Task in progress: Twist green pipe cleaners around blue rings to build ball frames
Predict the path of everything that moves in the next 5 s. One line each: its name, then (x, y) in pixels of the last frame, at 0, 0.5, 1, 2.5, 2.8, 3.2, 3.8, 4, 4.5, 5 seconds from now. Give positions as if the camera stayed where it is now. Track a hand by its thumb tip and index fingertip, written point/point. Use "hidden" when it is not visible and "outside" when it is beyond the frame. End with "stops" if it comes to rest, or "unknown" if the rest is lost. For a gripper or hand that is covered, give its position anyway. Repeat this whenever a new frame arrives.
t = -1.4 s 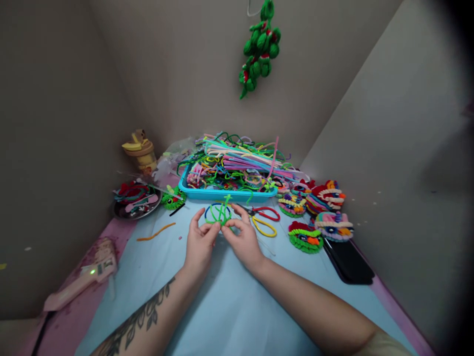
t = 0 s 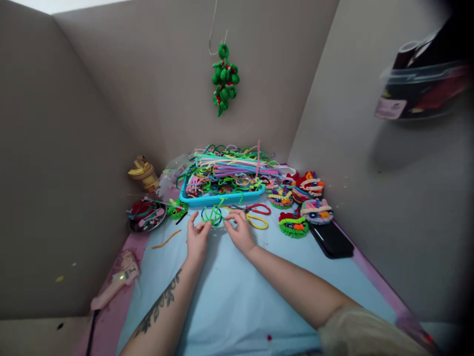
green and blue pipe cleaner ball frame: (212, 216) (219, 222) (215, 219) (216, 219) (217, 220) (218, 221) (217, 222) stops
left hand: (212, 222)/(199, 213) (215, 224)/(207, 212) (215, 224)/(206, 214) (215, 224)/(207, 214) (215, 224)/(208, 214) (217, 225)/(210, 215) (214, 224)/(208, 215) (214, 224)/(208, 215) (210, 221)/(205, 215) (207, 220)/(202, 216)
right hand: (226, 223)/(225, 219) (237, 214)/(232, 210) (230, 218)/(230, 217) (230, 223)/(230, 222) (230, 222)/(231, 225) (225, 228)/(229, 231) (224, 226)/(229, 231) (225, 225)/(230, 226) (224, 227)/(227, 228) (219, 242)/(220, 246)

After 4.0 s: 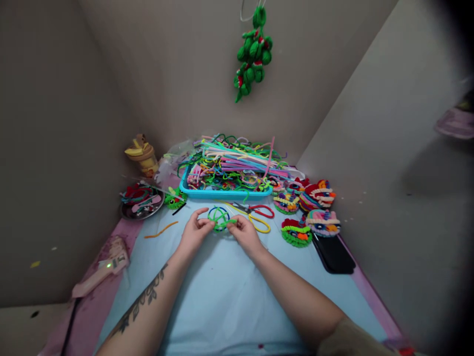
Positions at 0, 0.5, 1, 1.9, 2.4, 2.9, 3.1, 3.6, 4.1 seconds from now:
left hand: (216, 221)/(209, 210) (212, 219)/(206, 210) (209, 216)/(203, 210) (209, 217)/(203, 211) (215, 220)/(208, 214) (221, 225)/(213, 216) (222, 226)/(214, 216) (220, 223)/(212, 213) (223, 227)/(216, 218)
right hand: (227, 224)/(231, 226) (225, 225)/(228, 227) (218, 241)/(218, 244) (219, 239)/(219, 244) (225, 226)/(228, 223) (227, 225)/(227, 224) (227, 224)/(225, 225) (224, 226)/(221, 226) (227, 230)/(225, 229)

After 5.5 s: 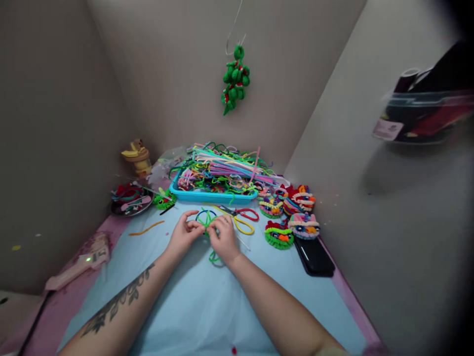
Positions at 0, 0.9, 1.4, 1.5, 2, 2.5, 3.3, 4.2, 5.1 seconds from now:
green and blue pipe cleaner ball frame: (206, 221) (200, 215) (208, 224) (208, 230) (201, 213) (199, 217) (201, 223) (201, 230) (197, 214)
left hand: (206, 227)/(199, 213) (193, 216)/(191, 209) (201, 225)/(200, 218) (199, 227)/(201, 222) (198, 223)/(196, 219) (197, 221)/(196, 212) (199, 231)/(197, 222) (198, 237)/(193, 223) (199, 225)/(190, 215)
right hand: (210, 227)/(209, 231) (208, 234)/(208, 231) (211, 243)/(209, 246) (209, 251)/(207, 252) (212, 249)/(209, 251) (215, 230)/(213, 226) (207, 234)/(203, 234) (204, 240)/(202, 244) (207, 223)/(207, 229)

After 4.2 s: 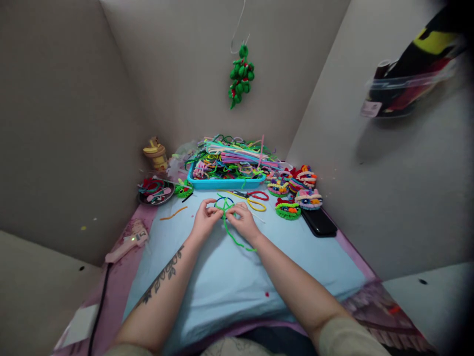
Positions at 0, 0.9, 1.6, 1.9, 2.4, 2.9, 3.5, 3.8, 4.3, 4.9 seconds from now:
green and blue pipe cleaner ball frame: (224, 207) (218, 195) (220, 197) (220, 197) (225, 207) stops
right hand: (227, 214)/(226, 217) (227, 202)/(228, 206) (229, 205)/(226, 207) (228, 205)/(226, 207) (228, 206)/(230, 207) (226, 209)/(226, 207) (224, 211)/(227, 212) (229, 205)/(231, 209) stops

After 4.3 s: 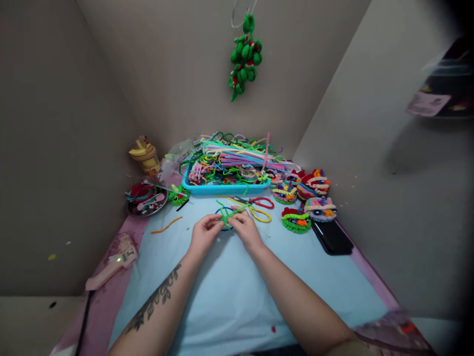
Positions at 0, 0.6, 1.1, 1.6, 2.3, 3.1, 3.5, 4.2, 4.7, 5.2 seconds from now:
green and blue pipe cleaner ball frame: (225, 218) (224, 218) (220, 215) (219, 215) (221, 217) (225, 218) (223, 216) (218, 213) (217, 211) (224, 218)
left hand: (225, 223)/(222, 218) (225, 224)/(220, 220) (217, 217)/(211, 215) (218, 218)/(211, 215) (223, 224)/(217, 220) (225, 224)/(220, 220) (224, 223)/(218, 219) (215, 218)/(209, 213) (216, 218)/(210, 215) (226, 225)/(220, 221)
right hand: (228, 219)/(229, 224) (228, 218)/(229, 222) (225, 224)/(222, 223) (241, 212)/(237, 209) (243, 211)/(239, 208) (236, 216)/(237, 212) (235, 219)/(236, 217) (225, 230)/(224, 226) (230, 229)/(225, 227) (229, 220)/(229, 222)

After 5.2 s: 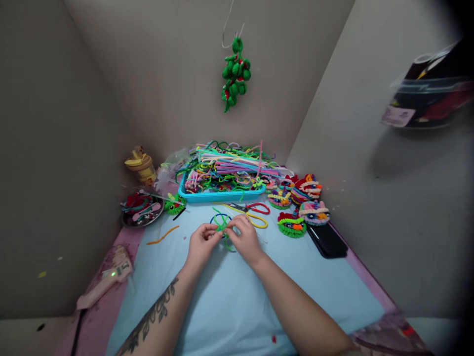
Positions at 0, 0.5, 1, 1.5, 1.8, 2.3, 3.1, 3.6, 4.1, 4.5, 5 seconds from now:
left hand: (223, 233)/(217, 229) (223, 234)/(218, 231) (220, 232)/(215, 228) (215, 228)/(210, 226) (218, 229)/(215, 228) (217, 230)/(216, 228) (217, 232)/(220, 227) (220, 231)/(213, 226) (215, 228)/(207, 224) stops
right hand: (226, 228)/(226, 230) (226, 228)/(222, 230) (231, 225)/(226, 224) (218, 240)/(215, 243) (224, 229)/(223, 226) (223, 230)/(222, 229) (225, 228)/(225, 230) (225, 226)/(226, 229) (237, 221)/(232, 214) (240, 221)/(234, 220) (229, 225)/(228, 226)

